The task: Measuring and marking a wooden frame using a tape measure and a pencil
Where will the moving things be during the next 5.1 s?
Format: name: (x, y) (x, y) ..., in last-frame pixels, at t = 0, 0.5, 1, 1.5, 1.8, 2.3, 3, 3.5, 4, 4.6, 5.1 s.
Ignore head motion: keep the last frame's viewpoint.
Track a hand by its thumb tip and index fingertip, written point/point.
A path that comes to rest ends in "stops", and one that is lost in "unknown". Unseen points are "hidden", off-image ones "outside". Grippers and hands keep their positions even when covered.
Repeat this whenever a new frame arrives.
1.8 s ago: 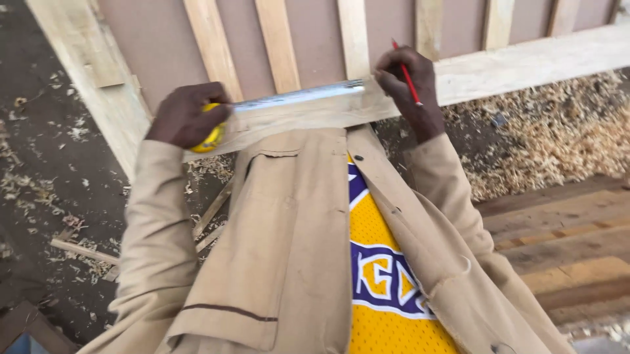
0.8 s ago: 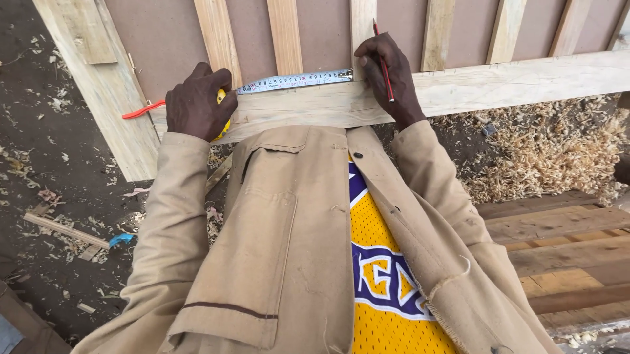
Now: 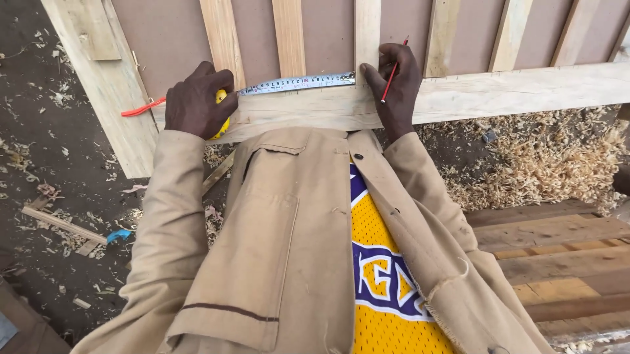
yellow tape measure: (220, 114) (223, 115) (230, 120) (235, 125) (228, 128) (289, 65) (291, 62) (284, 59) stops
red pencil: (394, 72) (373, 77) (369, 72) (365, 74) (374, 70) (370, 72) (375, 71) stops
left hand: (232, 94)/(225, 99) (235, 93)/(227, 97) (241, 92)/(228, 97) (246, 93)/(232, 99) (235, 88)/(238, 85) (310, 13)/(275, 19) (300, 11)/(275, 8) (297, 10)/(271, 18) (299, 9)/(275, 10) (300, 12)/outside (300, 9)/(269, 2)
right hand: (364, 63)/(380, 52) (368, 65)/(355, 60) (342, 78)/(348, 61) (341, 81)/(343, 69) (353, 65)/(350, 52) (356, 61)/(346, 51) (362, 59)/(350, 52) (362, 57)/(352, 48) (361, 58)/(353, 51) (363, 65)/(355, 57) (361, 60)/(354, 53)

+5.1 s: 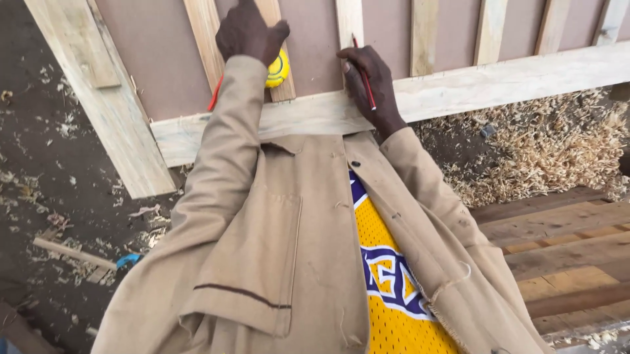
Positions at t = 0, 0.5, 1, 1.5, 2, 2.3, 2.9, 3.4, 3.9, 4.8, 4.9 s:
yellow tape measure: (277, 69) (268, 80) (293, 148) (231, 131) (236, 129) (247, 131) (252, 140) (255, 140) (256, 125) stops
red pencil: (364, 73) (370, 73) (338, 114) (367, 78) (359, 80) stops
left hand: (285, 21)/(255, 17) (288, 34)/(241, 15) (336, 139)/(310, 72) (242, 109)/(240, 112) (245, 109)/(238, 110) (254, 109)/(246, 109) (257, 103)/(249, 104) (259, 103)/(255, 106) (262, 100)/(260, 109) (268, 104)/(262, 112) (269, 105)/(264, 111)
right hand: (346, 62)/(338, 56) (351, 61)/(341, 58) (312, 133)/(308, 115) (345, 76)/(345, 78) (343, 75)/(336, 70) (342, 76)/(333, 72) (338, 82)/(333, 76) (338, 84)/(334, 78) stops

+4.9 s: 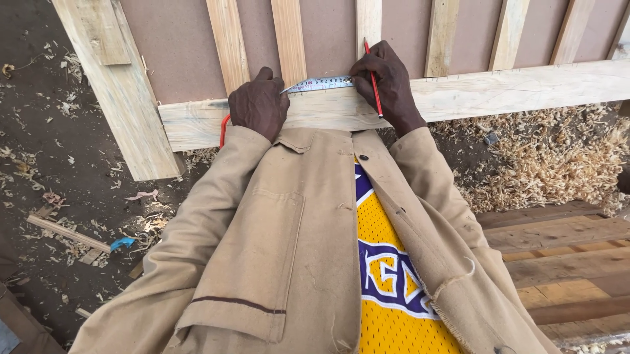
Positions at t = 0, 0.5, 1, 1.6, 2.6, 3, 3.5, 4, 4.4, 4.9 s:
yellow tape measure: (272, 115) (273, 114) (273, 115) (273, 114) (265, 87) (280, 76) (282, 73) (283, 73) (281, 71) (273, 73)
red pencil: (373, 78) (356, 100) (351, 98) (351, 97) (371, 106) (372, 105) (372, 104) (373, 103) (349, 93) (322, 94)
left hand: (282, 95)/(276, 100) (283, 94)/(279, 96) (285, 94)/(277, 98) (285, 93)/(277, 99) (284, 35)/(259, 49) (310, 39)/(274, 31) (304, 32)/(276, 34) (306, 34)/(276, 31) (313, 36)/(276, 35) (306, 43)/(272, 36)
right hand: (355, 80)/(351, 77) (334, 87)/(327, 75) (324, 96)/(321, 94) (325, 96)/(320, 94) (345, 97)/(340, 96) (343, 96)/(339, 95) (344, 94)/(338, 95) (345, 95)/(340, 95) (322, 92)/(321, 92) (298, 95)/(296, 95)

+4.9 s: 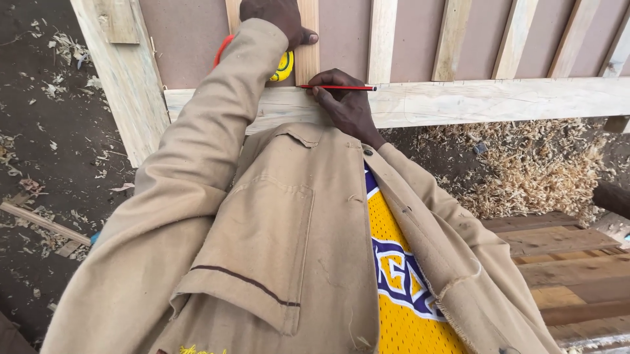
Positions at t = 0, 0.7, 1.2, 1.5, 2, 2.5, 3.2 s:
yellow tape measure: (282, 65) (282, 67) (281, 67) (282, 66) (282, 67) (283, 69) (287, 136)
red pencil: (338, 88) (338, 88) (339, 91) (340, 91) (338, 94) (337, 96) (369, 114)
left hand: (319, 37)/(284, 28) (320, 38)/(283, 25) (319, 38)/(282, 22) (321, 37)/(283, 19) (321, 37)/(283, 20) (320, 37)/(282, 22) (339, 109)/(312, 91)
right hand: (314, 87)/(312, 86) (317, 89)/(310, 89) (318, 90)/(312, 92) (318, 90)/(313, 92) (315, 94)/(310, 95) (315, 96)/(310, 97) (341, 111)/(337, 108)

